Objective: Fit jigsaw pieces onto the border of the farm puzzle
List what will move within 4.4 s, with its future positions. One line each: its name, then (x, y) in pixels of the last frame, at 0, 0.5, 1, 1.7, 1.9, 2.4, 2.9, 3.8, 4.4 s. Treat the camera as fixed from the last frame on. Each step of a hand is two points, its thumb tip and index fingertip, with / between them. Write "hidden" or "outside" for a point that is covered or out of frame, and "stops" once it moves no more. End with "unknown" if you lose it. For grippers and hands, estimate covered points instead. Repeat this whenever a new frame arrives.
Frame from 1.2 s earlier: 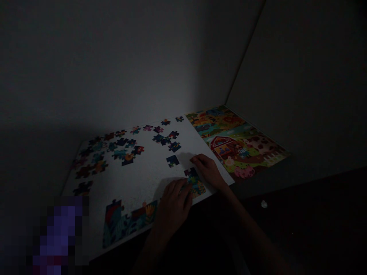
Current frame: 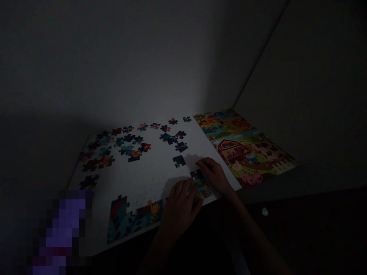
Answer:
blue jigsaw piece with pale markings: (181, 147) (181, 147) (181, 147) (181, 147) (181, 148) (170, 151) (166, 151) stops
right hand: (198, 163)/(197, 166) (198, 163)/(197, 166) (198, 163)/(196, 166) (183, 147)/(183, 143) (183, 149)/(181, 143) (178, 154)/(173, 151) (178, 165)/(174, 156) (185, 129)/(181, 128) (188, 126)/(183, 124)

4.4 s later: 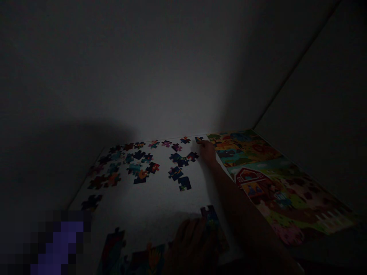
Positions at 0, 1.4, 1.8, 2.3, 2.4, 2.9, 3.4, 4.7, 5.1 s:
right hand: (203, 146)/(197, 143) (202, 146)/(197, 144) (195, 150)/(191, 147) (185, 153)/(183, 153) (185, 153)/(183, 153) (175, 173)/(179, 172) (179, 174)/(178, 166) (189, 185)/(183, 168) (184, 185)/(180, 167)

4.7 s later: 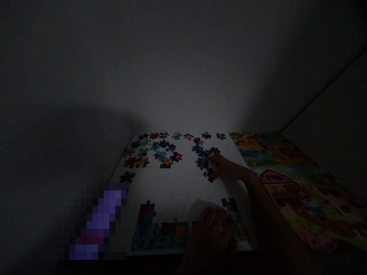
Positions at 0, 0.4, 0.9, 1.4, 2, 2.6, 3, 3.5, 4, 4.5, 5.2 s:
purple jigsaw piece: (198, 141) (198, 141) (198, 141) (198, 141) (198, 140) (200, 141) (203, 140) (212, 152) (220, 175) (225, 191) (227, 193)
dark blue corner jigsaw piece: (210, 175) (204, 175) (192, 176) stops
blue jigsaw piece with pale markings: (202, 163) (198, 162) (189, 162) stops
right hand: (210, 176)/(204, 160) (205, 176)/(201, 159) (193, 176)/(191, 161) (192, 168)/(191, 162) (196, 144)/(200, 142) (200, 144)/(204, 142) (205, 143)/(205, 140) (215, 149)/(214, 146) (219, 167)/(215, 166) (224, 180)/(219, 179) (223, 182)/(223, 183)

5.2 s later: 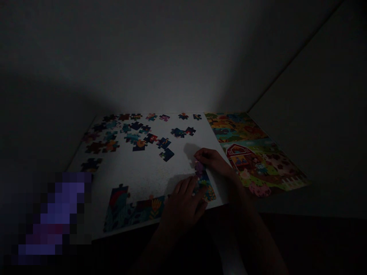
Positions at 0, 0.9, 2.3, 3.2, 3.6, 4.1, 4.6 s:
left hand: (204, 202)/(206, 187) (204, 201)/(206, 188) (204, 200)/(207, 187) (204, 200)/(206, 187) (206, 204)/(207, 190) (152, 222)/(162, 209) (131, 214)/(134, 196)
right hand: (196, 157)/(196, 159) (194, 159)/(193, 158) (196, 163)/(193, 160) (199, 169)/(192, 161) (197, 169)/(194, 161) (196, 166)/(197, 163) (199, 144)/(197, 143)

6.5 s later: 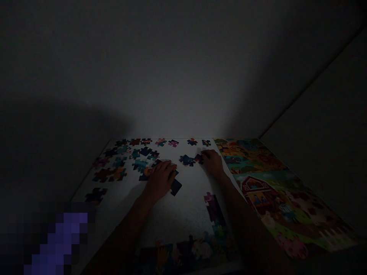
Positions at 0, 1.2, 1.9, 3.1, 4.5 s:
pink jigsaw piece: (173, 143) (173, 143) (176, 143) (203, 173) (208, 192)
teal and navy jigsaw piece: (187, 160) (181, 164) stops
right hand: (203, 154)/(200, 152) (181, 160)/(178, 161) (173, 145)/(179, 143) (203, 172)/(206, 168) (209, 188)/(204, 183)

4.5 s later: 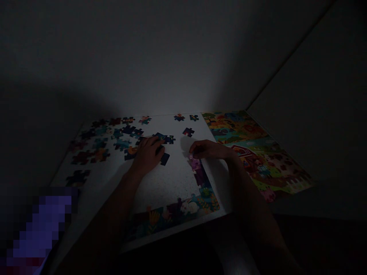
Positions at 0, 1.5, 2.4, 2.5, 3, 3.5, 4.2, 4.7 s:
left hand: (163, 148)/(164, 141) (163, 147)/(164, 141) (107, 189)/(119, 171) (115, 214)/(123, 196) (123, 227)/(125, 207) (131, 220)/(123, 198) (128, 220)/(122, 199) (124, 223)/(124, 203)
right hand: (195, 158)/(191, 155) (194, 158)/(190, 154) (190, 152)/(188, 152) (191, 152)/(188, 152) (194, 142)/(190, 141) (200, 132)/(196, 129) (194, 132)/(193, 130) (192, 128)/(191, 130)

